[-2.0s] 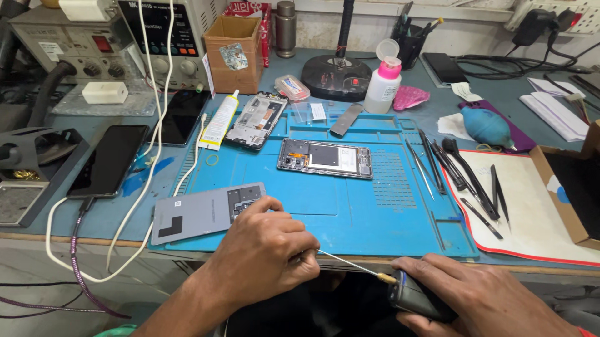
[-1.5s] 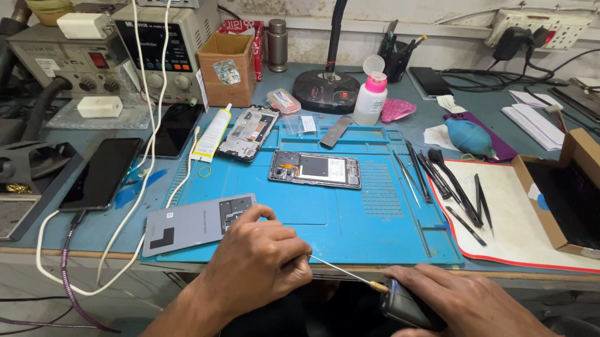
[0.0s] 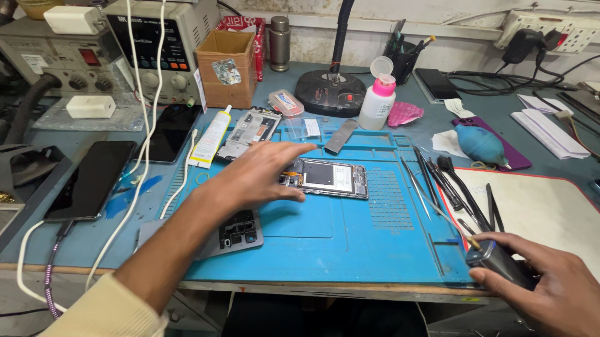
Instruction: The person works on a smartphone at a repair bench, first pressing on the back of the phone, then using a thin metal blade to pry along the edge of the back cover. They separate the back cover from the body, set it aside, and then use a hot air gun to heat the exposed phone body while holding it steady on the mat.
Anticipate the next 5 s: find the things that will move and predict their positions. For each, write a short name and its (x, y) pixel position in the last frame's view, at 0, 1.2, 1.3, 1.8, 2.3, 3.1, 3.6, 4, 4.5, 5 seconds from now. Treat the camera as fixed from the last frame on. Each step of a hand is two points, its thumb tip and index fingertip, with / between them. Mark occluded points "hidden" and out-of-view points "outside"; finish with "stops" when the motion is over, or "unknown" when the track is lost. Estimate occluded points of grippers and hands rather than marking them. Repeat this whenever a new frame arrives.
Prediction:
opened smartphone body with exposed battery: (323, 178) (340, 212) (345, 224) (339, 234) (338, 237) (343, 235) (327, 222) stops
dark handheld electric tool with thin metal rod: (500, 265) (447, 308) (442, 323) (445, 330) (445, 333) (454, 304) (428, 243) stops
phone display frame with metal backing: (249, 133) (249, 133) (249, 133) (249, 133) (249, 133) (249, 133) (249, 133) (264, 119) (488, 200) (552, 214)
left hand: (289, 202)/(299, 147) (322, 262)/(321, 189) (328, 269)/(323, 194) (334, 298)/(317, 216) (331, 296)/(312, 216) (338, 288)/(327, 222) (295, 180)/(272, 146) (258, 134)/(250, 129) (414, 203)/(444, 184) (409, 238)/(427, 192)
right hand: (475, 270)/(481, 241) (426, 321)/(425, 281) (421, 333)/(417, 287) outside/(422, 299) outside/(423, 306) (451, 313)/(434, 283) (422, 266)/(405, 227) (434, 253)/(429, 201) (510, 246)/(493, 202) (551, 251)/(566, 220)

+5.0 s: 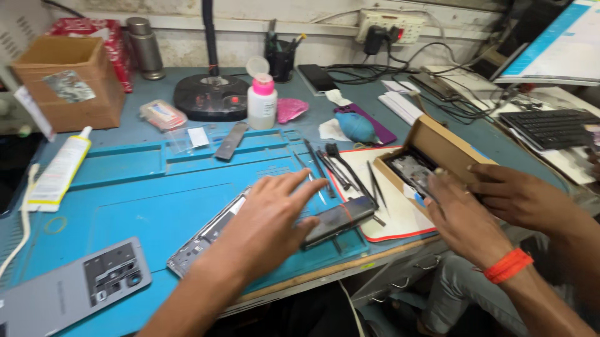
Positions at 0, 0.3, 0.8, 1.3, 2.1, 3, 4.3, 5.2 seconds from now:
opened smartphone body with exposed battery: (217, 231) (231, 237) (231, 241) (238, 255) (241, 265) (243, 262) (250, 260) (236, 257)
dark handheld electric tool with thin metal rod: (337, 221) (337, 221) (352, 252) (380, 272) (374, 288) (377, 297) (381, 319) (333, 241)
left hand: (315, 226)/(321, 180) (242, 262)/(241, 204) (229, 304)/(236, 244) (254, 309)/(245, 228) (267, 315)/(229, 217) (271, 303)/(236, 219) (284, 302)/(242, 234) (276, 298)/(252, 248)
right hand: (424, 203)/(429, 176) (346, 250)/(327, 200) (344, 277)/(332, 244) (364, 297)/(354, 268) (361, 310)/(349, 276) (364, 318)/(354, 282) outside/(359, 300) (291, 211)/(291, 227)

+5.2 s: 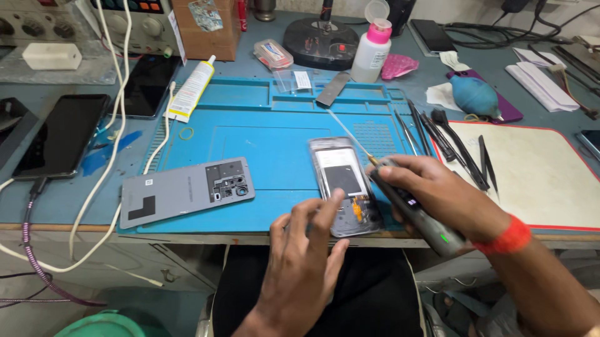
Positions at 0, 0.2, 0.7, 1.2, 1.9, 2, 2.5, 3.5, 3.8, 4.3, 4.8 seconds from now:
opened smartphone body with exposed battery: (342, 183) (336, 184) (341, 190) (344, 192) (339, 197) (339, 196) (337, 197) (322, 197) (323, 200) (324, 206) (326, 212)
dark handheld electric tool with thin metal rod: (415, 210) (412, 200) (479, 280) (479, 284) (463, 304) (463, 305) (469, 295) (458, 301) (455, 298) (461, 295) (464, 299)
left hand: (347, 245)/(340, 190) (353, 244)/(354, 192) (314, 222)/(355, 146) (316, 212)/(350, 144) (317, 222)/(336, 151) (318, 223)/(337, 151) (320, 225)/(334, 153) (321, 232)/(312, 158) (327, 232)/(304, 169) (333, 239)/(301, 180) (337, 245)/(300, 184)
right hand: (380, 167)/(372, 186) (382, 167)/(366, 175) (455, 287)/(460, 262) (450, 294)/(460, 267) (441, 316)/(440, 285) (443, 318)/(441, 287) (447, 307)/(450, 275) (433, 311)/(436, 281) (430, 307)/(435, 278) (436, 303)/(449, 282) (439, 306)/(453, 287)

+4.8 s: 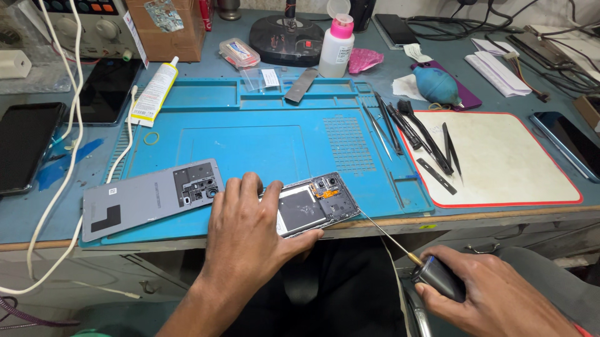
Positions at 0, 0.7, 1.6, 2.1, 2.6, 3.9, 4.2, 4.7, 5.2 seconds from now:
dark handheld electric tool with thin metal rod: (441, 279) (436, 278) (429, 276) (440, 270) (447, 255) (458, 275) (458, 271) (449, 277) (440, 273)
left hand: (317, 239)/(276, 182) (317, 238)/(276, 182) (320, 236)/(276, 183) (315, 234)/(274, 180) (312, 245)/(289, 188) (309, 242)/(285, 182) (313, 245)/(286, 185) (325, 245)/(283, 189) (330, 239)/(285, 186)
right hand: (418, 288)/(431, 268) (414, 285)/(422, 267) (413, 281)/(415, 263) (420, 276)/(429, 258) (423, 269)/(432, 244) (437, 291)/(438, 263) (432, 285)/(442, 258) (426, 288)/(442, 268) (417, 278)/(430, 261)

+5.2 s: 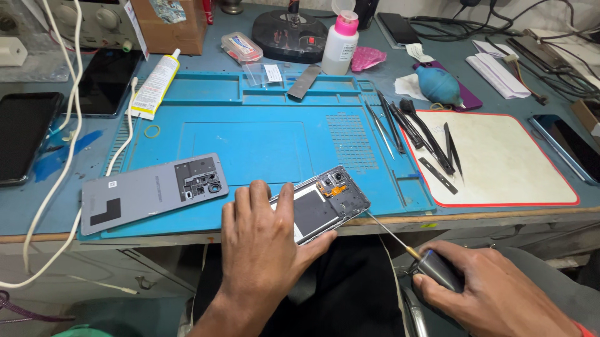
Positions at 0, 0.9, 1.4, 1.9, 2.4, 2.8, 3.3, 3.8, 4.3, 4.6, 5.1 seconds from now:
opened smartphone body with exposed battery: (314, 209) (311, 204) (311, 205) (310, 204) (311, 203) (311, 203) (310, 197) stops
dark handheld electric tool with thin metal rod: (439, 272) (432, 283) (422, 287) (431, 284) (422, 287) (410, 290) (413, 286) (441, 286) (430, 269) (427, 267) (430, 282)
left hand: (330, 237)/(286, 183) (311, 236)/(285, 182) (315, 234)/(286, 185) (315, 233)/(283, 184) (315, 235)/(283, 186) (315, 233)/(283, 185) (321, 230)/(297, 178) (317, 258)/(303, 257) (315, 230)/(304, 231) (315, 224)/(305, 225) (314, 227)/(306, 224)
right hand: (415, 277)/(428, 260) (408, 289)/(419, 268) (402, 297)/(408, 272) (410, 289)/(418, 267) (400, 293)/(408, 272) (389, 297)/(397, 276) (394, 301)/(398, 269) (437, 313)/(412, 259) (418, 294)/(408, 243) (415, 293)/(406, 238) (414, 302)/(401, 247)

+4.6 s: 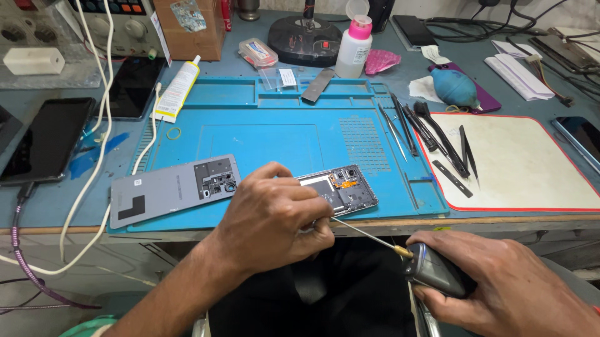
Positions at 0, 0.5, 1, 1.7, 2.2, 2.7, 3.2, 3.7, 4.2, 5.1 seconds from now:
dark handheld electric tool with thin metal rod: (439, 271) (442, 286) (433, 291) (449, 285) (448, 280) (464, 276) (457, 283) (485, 247) stops
left hand: (326, 224)/(315, 224) (324, 226)/(316, 223) (315, 221)/(311, 221) (130, 144)/(125, 134) (119, 140)/(118, 128) (254, 199)/(250, 153) (296, 234)/(299, 175) (289, 229)/(295, 168) (287, 230)/(287, 169) (289, 232)/(289, 172)
right hand: (427, 296)/(418, 241) (426, 305)/(413, 250) (423, 315)/(410, 260) (432, 298)/(425, 257) (430, 295)/(426, 256) (441, 290)/(444, 256) (434, 290)/(442, 260) (471, 272)/(454, 220) (465, 264)/(448, 215) (470, 267)/(452, 220)

